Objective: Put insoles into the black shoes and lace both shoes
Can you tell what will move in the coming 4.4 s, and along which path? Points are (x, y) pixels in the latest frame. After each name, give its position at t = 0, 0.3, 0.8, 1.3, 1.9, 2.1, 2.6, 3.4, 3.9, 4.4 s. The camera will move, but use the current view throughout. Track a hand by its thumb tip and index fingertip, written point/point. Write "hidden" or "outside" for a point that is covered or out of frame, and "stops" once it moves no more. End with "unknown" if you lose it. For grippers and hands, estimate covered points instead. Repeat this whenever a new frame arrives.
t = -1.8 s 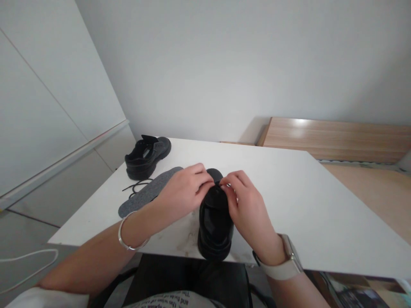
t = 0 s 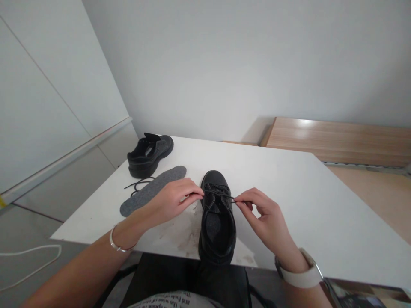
black leather shoe: (217, 216) (217, 216) (217, 216) (217, 217) (222, 221) (224, 222) (220, 220) (218, 219) (215, 219) (213, 218)
left hand: (200, 195)/(203, 197) (204, 199)/(206, 202) (208, 199)/(209, 202) (201, 205)/(212, 203) (221, 186)/(219, 188) (224, 191)/(220, 192) (220, 193)/(222, 193) (220, 202)/(223, 204) (216, 196)/(218, 199) (211, 202)/(208, 203)
right hand: (238, 202)/(235, 204) (234, 202)/(229, 205) (233, 202)/(223, 202) (232, 207)/(221, 201) (237, 180)/(234, 182) (223, 189)/(221, 191) (223, 184)/(223, 183) (227, 188)/(216, 186) (225, 192)/(222, 193) (237, 193)/(237, 197)

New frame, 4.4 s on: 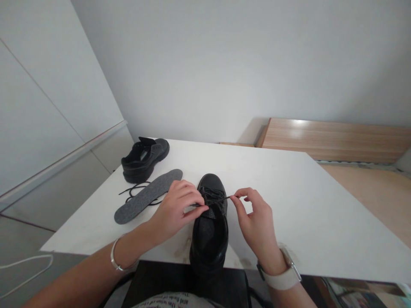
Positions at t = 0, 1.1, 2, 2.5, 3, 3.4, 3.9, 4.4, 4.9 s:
black leather shoe: (210, 222) (210, 220) (212, 225) (208, 223) (206, 221) (208, 215) (256, 179) (287, 177) (289, 176)
black leather shoe: (145, 160) (145, 160) (145, 160) (145, 160) (145, 160) (145, 160) (146, 158) (144, 151) (196, 185)
black shoelace: (214, 200) (216, 202) (215, 200) (212, 199) (210, 199) (210, 198) (259, 166) (291, 167) (289, 165)
left hand: (208, 206)/(204, 208) (213, 202)/(216, 202) (209, 202)/(212, 211) (205, 199)/(213, 204) (205, 208)/(209, 211) (151, 167)/(150, 152) (143, 167)/(139, 162) (138, 159)/(135, 164) (197, 205)/(188, 214)
right hand: (233, 195)/(234, 199) (222, 209)/(217, 210) (218, 199)/(209, 199) (215, 201)/(210, 202) (220, 197)/(215, 197) (180, 282)/(199, 259) (268, 205)/(264, 205) (300, 191)/(298, 187) (245, 193)/(244, 179)

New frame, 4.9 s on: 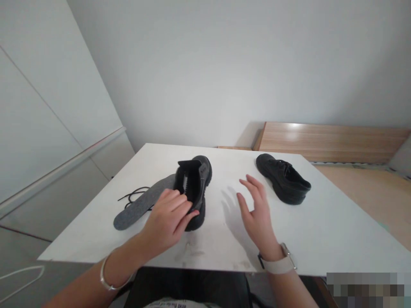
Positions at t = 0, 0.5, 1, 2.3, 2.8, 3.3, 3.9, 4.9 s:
black leather shoe: (193, 188) (208, 204) (207, 204) (203, 209) (223, 214) (220, 215) stops
gray insole: (145, 202) (145, 202) (157, 190) (213, 190) (236, 184) (237, 211) hidden hidden
left hand: (194, 207)/(186, 217) (198, 217)/(199, 205) (159, 193)/(154, 184) (205, 182)/(209, 175) (210, 188)/(218, 185) (206, 197)/(218, 182) stops
right hand: (240, 195)/(240, 181) (230, 190)/(228, 183) (248, 196)/(234, 207) (215, 215)/(213, 199) (242, 204)/(243, 204) (248, 221)/(258, 229) (217, 201)/(214, 208) unknown

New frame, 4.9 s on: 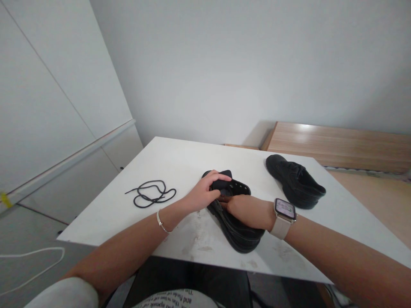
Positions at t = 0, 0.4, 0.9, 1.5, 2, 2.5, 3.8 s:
black leather shoe: (231, 216) (220, 225) (221, 214) stops
black shoelace: (152, 194) (152, 194) (154, 193) (188, 202) (216, 195) (232, 180) (221, 144)
left hand: (216, 194)/(232, 181) (224, 196)/(235, 183) (151, 186)/(149, 183) (192, 199)/(192, 199) (171, 181)/(167, 186) (136, 151)/(138, 155) (63, 111)/(72, 106)

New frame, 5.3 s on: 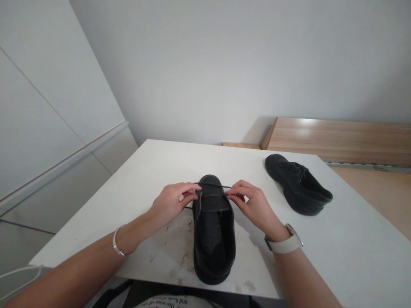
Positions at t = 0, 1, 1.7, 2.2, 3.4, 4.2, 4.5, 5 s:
black shoelace: (212, 185) (179, 210) (213, 180) (206, 187) hidden hidden hidden hidden
left hand: (199, 194)/(202, 193) (201, 194)/(199, 201) (214, 182)/(213, 184) (206, 170)/(206, 170) (232, 191)/(225, 194) (232, 212)/(231, 199) (233, 214)/(228, 202) (228, 155)/(211, 148)
right hand: (228, 195)/(224, 197) (224, 191)/(220, 198) (213, 182)/(215, 181) (216, 185)/(212, 181) unknown

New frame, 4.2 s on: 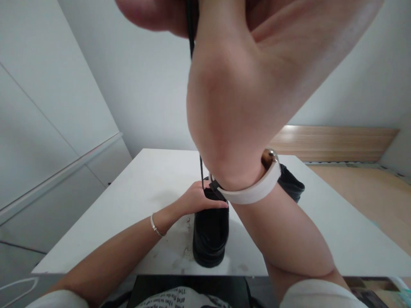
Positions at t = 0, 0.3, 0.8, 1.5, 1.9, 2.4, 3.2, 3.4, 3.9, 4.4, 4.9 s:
black shoelace: hidden hidden (200, 58) (204, 179) (208, 189) stops
left hand: (225, 204)/(223, 195) (225, 205)/(221, 197) (216, 153)/(204, 149) (175, 80)/(188, 101) (126, 136)/(131, 140) (140, 163)/(140, 161) (198, 193)/(200, 196) (197, 192)/(201, 194) (206, 198)/(207, 192) (199, 195)/(200, 201) (194, 135)/(197, 134)

